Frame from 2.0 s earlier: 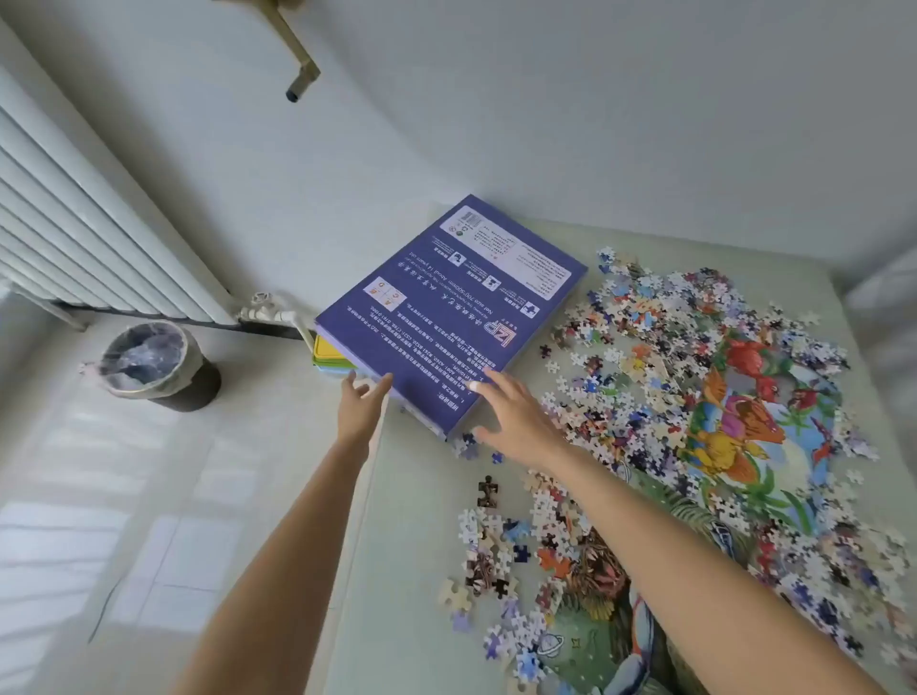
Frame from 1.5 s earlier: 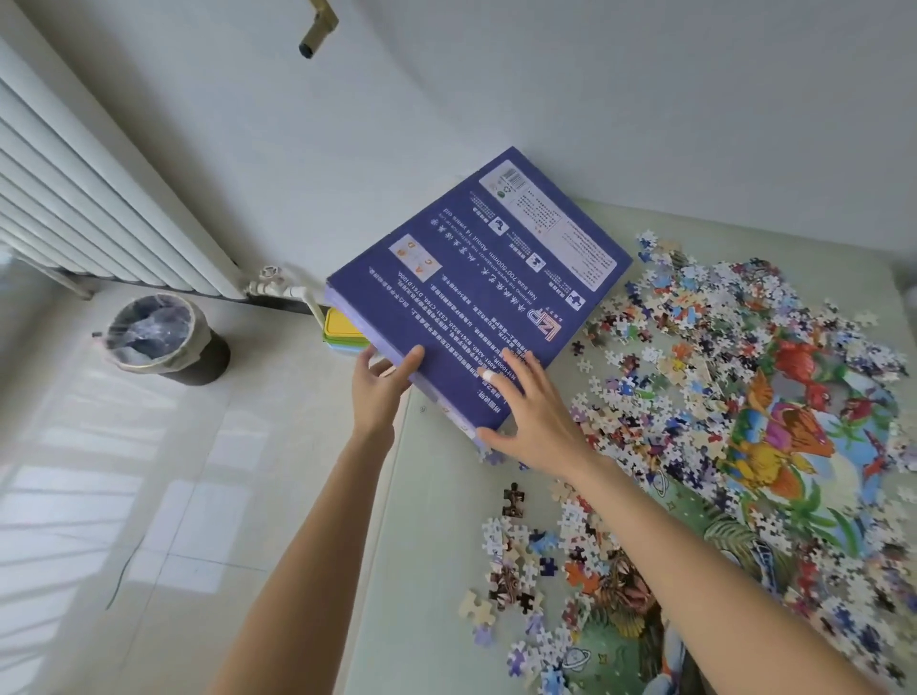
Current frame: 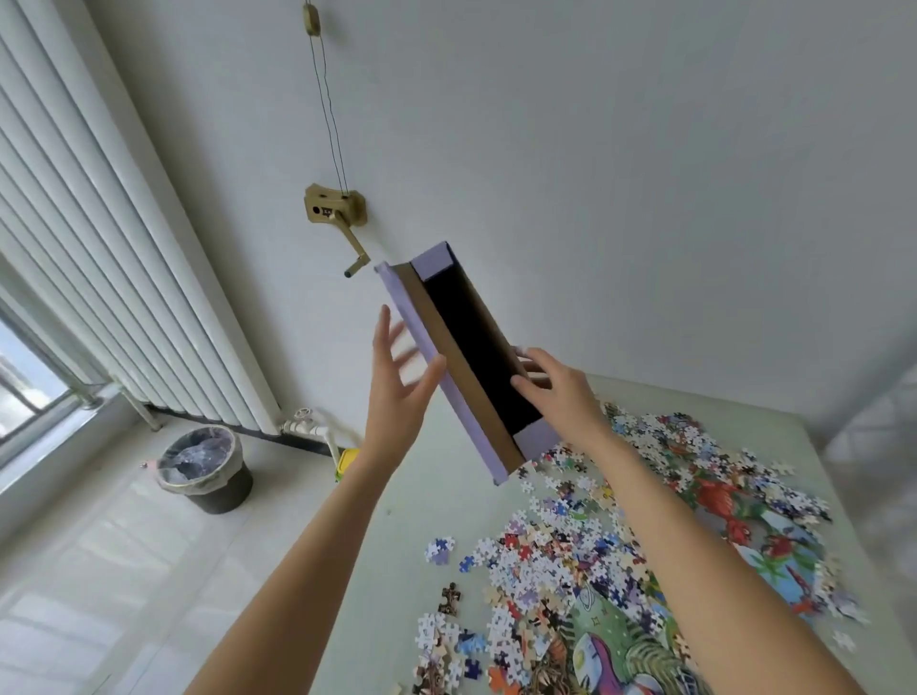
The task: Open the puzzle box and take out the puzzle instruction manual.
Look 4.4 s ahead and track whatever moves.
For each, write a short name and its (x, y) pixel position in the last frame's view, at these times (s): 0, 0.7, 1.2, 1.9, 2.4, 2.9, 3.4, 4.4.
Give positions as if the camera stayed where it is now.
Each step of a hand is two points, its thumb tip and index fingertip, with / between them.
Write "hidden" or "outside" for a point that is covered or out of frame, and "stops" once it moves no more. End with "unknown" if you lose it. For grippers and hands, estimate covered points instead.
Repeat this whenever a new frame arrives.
purple puzzle box: (470, 365) (468, 327) (443, 330) (467, 348) (468, 357) (473, 366) (469, 375) (482, 397)
green jungle picture sheet: (616, 659) (616, 659) (616, 659) (616, 659) (616, 659) (616, 659) (616, 659) outside
left hand: (440, 355)/(392, 306) (446, 275)/(452, 258) (417, 270)/(421, 250) (401, 313)/(355, 242) (397, 328)/(366, 295) (410, 339)/(371, 300) (402, 343)/(352, 299) outside/(582, 617)
right hand: (511, 379)/(506, 352) (515, 286)/(521, 301) (496, 259)/(522, 226) (505, 272)/(526, 226) (535, 293)/(548, 273) (540, 292)/(545, 284) (531, 306)/(548, 283) outside

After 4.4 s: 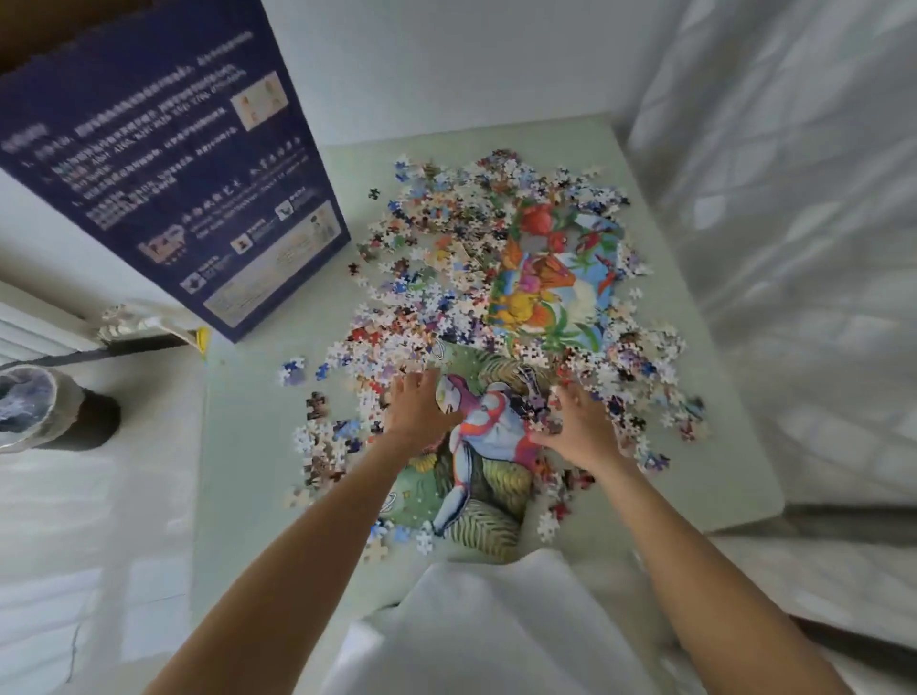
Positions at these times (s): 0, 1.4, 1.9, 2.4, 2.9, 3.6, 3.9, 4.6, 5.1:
dinosaur picture sheet: (556, 275) (567, 247) (490, 320) (451, 364) (407, 323) outside outside outside hidden
green jungle picture sheet: (473, 447) (454, 365) (419, 386) (387, 393) (392, 220) hidden hidden hidden hidden
left hand: (465, 412)/(435, 367) (401, 373)/(378, 356) (381, 375)/(358, 371) (401, 381)/(368, 371) (358, 343)/(342, 308) outside outside outside outside
right hand: (529, 431)/(556, 387) (550, 323)/(546, 302) (490, 395)/(490, 389) (469, 401)/(476, 350) (468, 306)/(470, 299) outside outside outside outside

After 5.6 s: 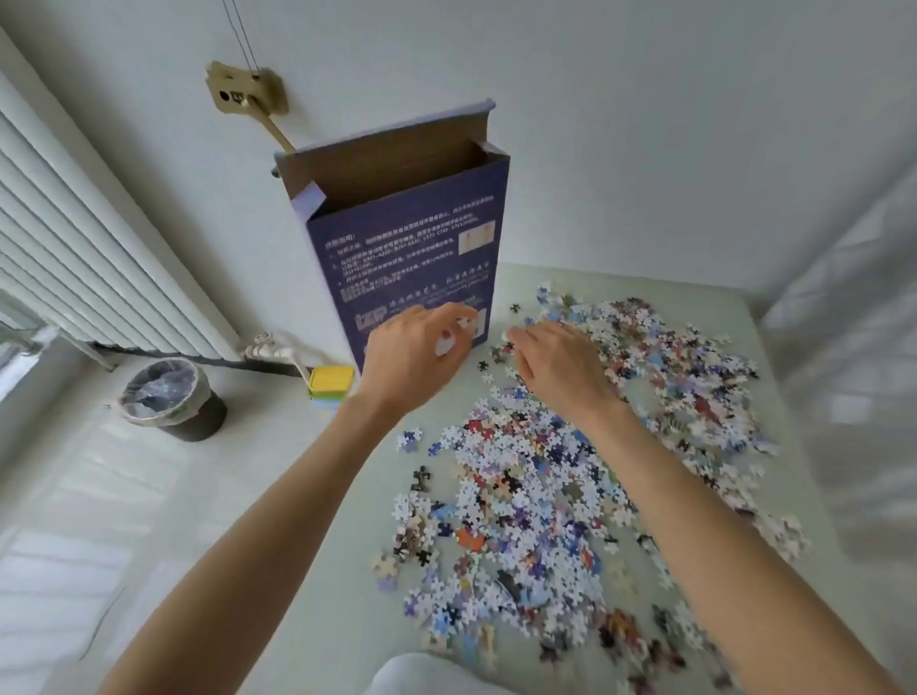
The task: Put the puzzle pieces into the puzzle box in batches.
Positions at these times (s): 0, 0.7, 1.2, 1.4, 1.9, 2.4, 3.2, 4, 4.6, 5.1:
pile of loose puzzle pieces: (566, 466) (607, 489) (606, 452) (617, 462) (637, 454) (622, 434) (601, 406) (604, 394) (561, 404) (561, 404)
handful of puzzle pieces: hidden hidden hidden hidden hidden hidden (529, 476) (532, 458) (521, 458) (498, 455)
handful of puzzle pieces: hidden hidden hidden hidden hidden hidden (549, 473) (553, 459) (556, 452) (569, 449)
left hand: (467, 324)/(473, 311) (511, 670)/(459, 586) (542, 519)/(534, 484) (565, 541)/(553, 508) (554, 558)/(550, 523) (549, 522)/(502, 450) (540, 514)/(525, 444) (547, 487)/(526, 426) (533, 476)/(521, 446) (502, 460)/(501, 437)
right hand: (522, 355)/(511, 340) outside/(607, 624) (585, 505)/(584, 486) (667, 588)/(672, 566) (602, 523)/(625, 505) (557, 511)/(590, 457) (538, 482)/(550, 445) (549, 479)/(549, 426) (545, 462)/(554, 433) (565, 457)/(565, 441)

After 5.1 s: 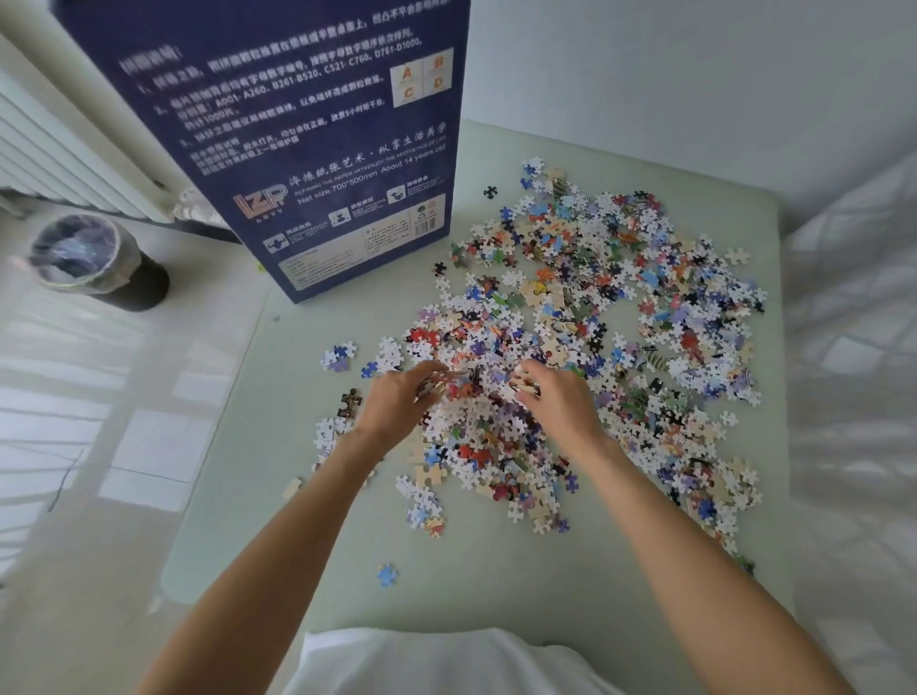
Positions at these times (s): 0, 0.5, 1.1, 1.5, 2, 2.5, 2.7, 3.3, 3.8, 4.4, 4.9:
purple puzzle box: (308, 129) (308, 129) (308, 129) (308, 129) (308, 129) (308, 129) (342, 142) (334, 135) (335, 128) (318, 126) (318, 126)
handful of puzzle pieces: (437, 384) (381, 235) outside outside hidden hidden hidden hidden hidden hidden hidden
handful of puzzle pieces: (521, 383) (553, 274) outside outside outside hidden hidden hidden hidden hidden hidden
left hand: (440, 391)/(444, 363) (398, 249)/(396, 191) outside outside outside outside outside outside outside (146, 77)/(135, 29) (439, 392)/(404, 328)
right hand: (515, 393)/(519, 373) (527, 293)/(539, 260) outside outside outside outside outside outside outside (428, 54)/(429, 48) (518, 409)/(539, 350)

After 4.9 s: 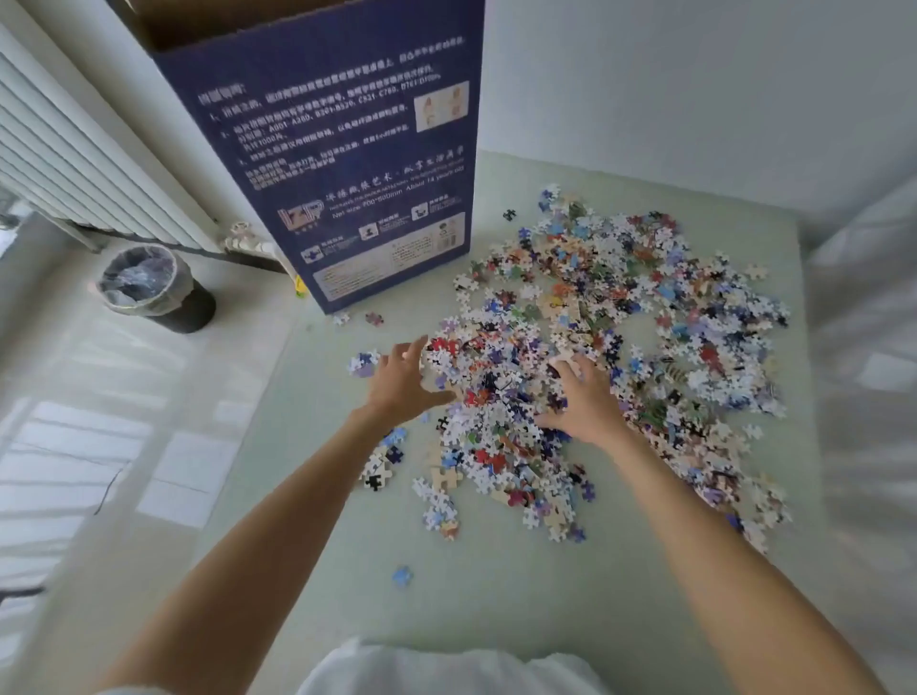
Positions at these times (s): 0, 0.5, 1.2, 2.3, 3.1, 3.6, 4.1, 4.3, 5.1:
pile of loose puzzle pieces: (595, 358) (605, 335) (521, 289) stops
handful of puzzle pieces: hidden (481, 369) (483, 375) (459, 373) outside outside hidden hidden hidden
handful of puzzle pieces: hidden (512, 368) (514, 373) (527, 378) (478, 90) outside outside outside hidden
left hand: (456, 395)/(425, 335) (495, 398)/(476, 333) (485, 395)/(486, 351) (466, 379)/(467, 357) outside outside (300, 26)/(307, 3) (297, 22)/(309, 3) (352, 212)/(361, 205)
right hand: (533, 414)/(554, 358) (498, 393)/(520, 332) (512, 387)/(514, 350) (522, 384)/(523, 363) (456, 60)/(457, 37) outside outside outside (471, 241)/(466, 226)

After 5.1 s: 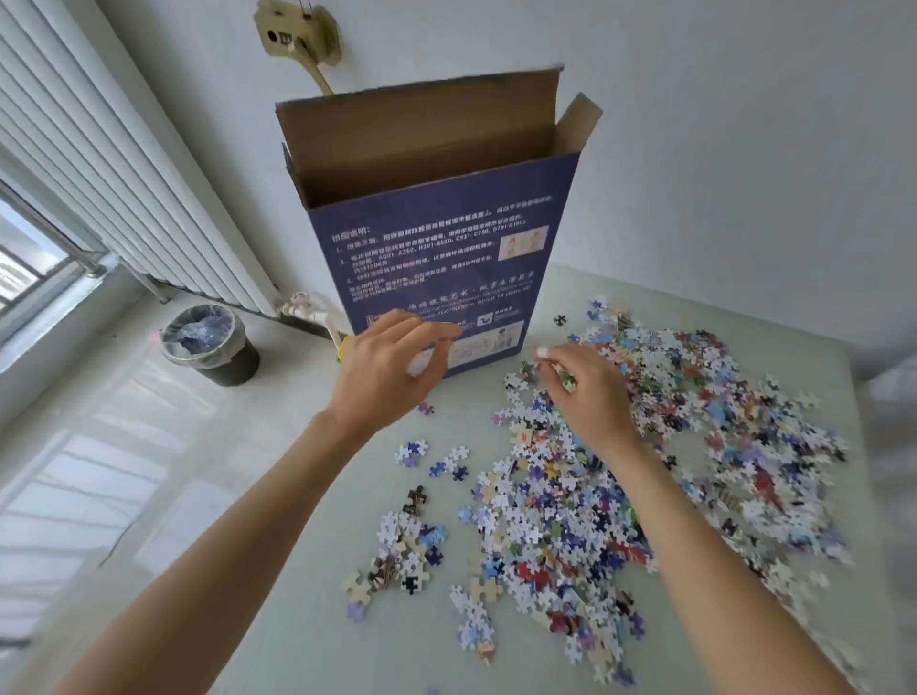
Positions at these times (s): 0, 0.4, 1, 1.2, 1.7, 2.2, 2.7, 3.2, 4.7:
pile of loose puzzle pieces: (630, 459) (630, 459) (653, 467) stops
handful of puzzle pieces: hidden hidden (494, 504) (499, 500) (491, 498) (480, 448) (427, 91) hidden hidden
handful of puzzle pieces: hidden hidden (524, 506) (527, 504) (523, 500) (558, 462) (541, 94) (478, 129) hidden
left hand: (445, 337)/(452, 329) (418, 446)/(396, 402) (507, 545)/(491, 467) (501, 536)/(494, 467) (494, 504)/(494, 489) (493, 454)/(496, 438) (433, 92)/(440, 67) (435, 139)/(435, 119) (440, 498)/(431, 460)
right hand: (542, 363)/(536, 347) (536, 481)/(560, 437) (499, 529)/(534, 475) (501, 527)/(537, 485) (516, 507)/(524, 481) (540, 466)/(548, 436) (522, 101)/(529, 88) (469, 143)/(461, 103) (562, 524)/(575, 487)

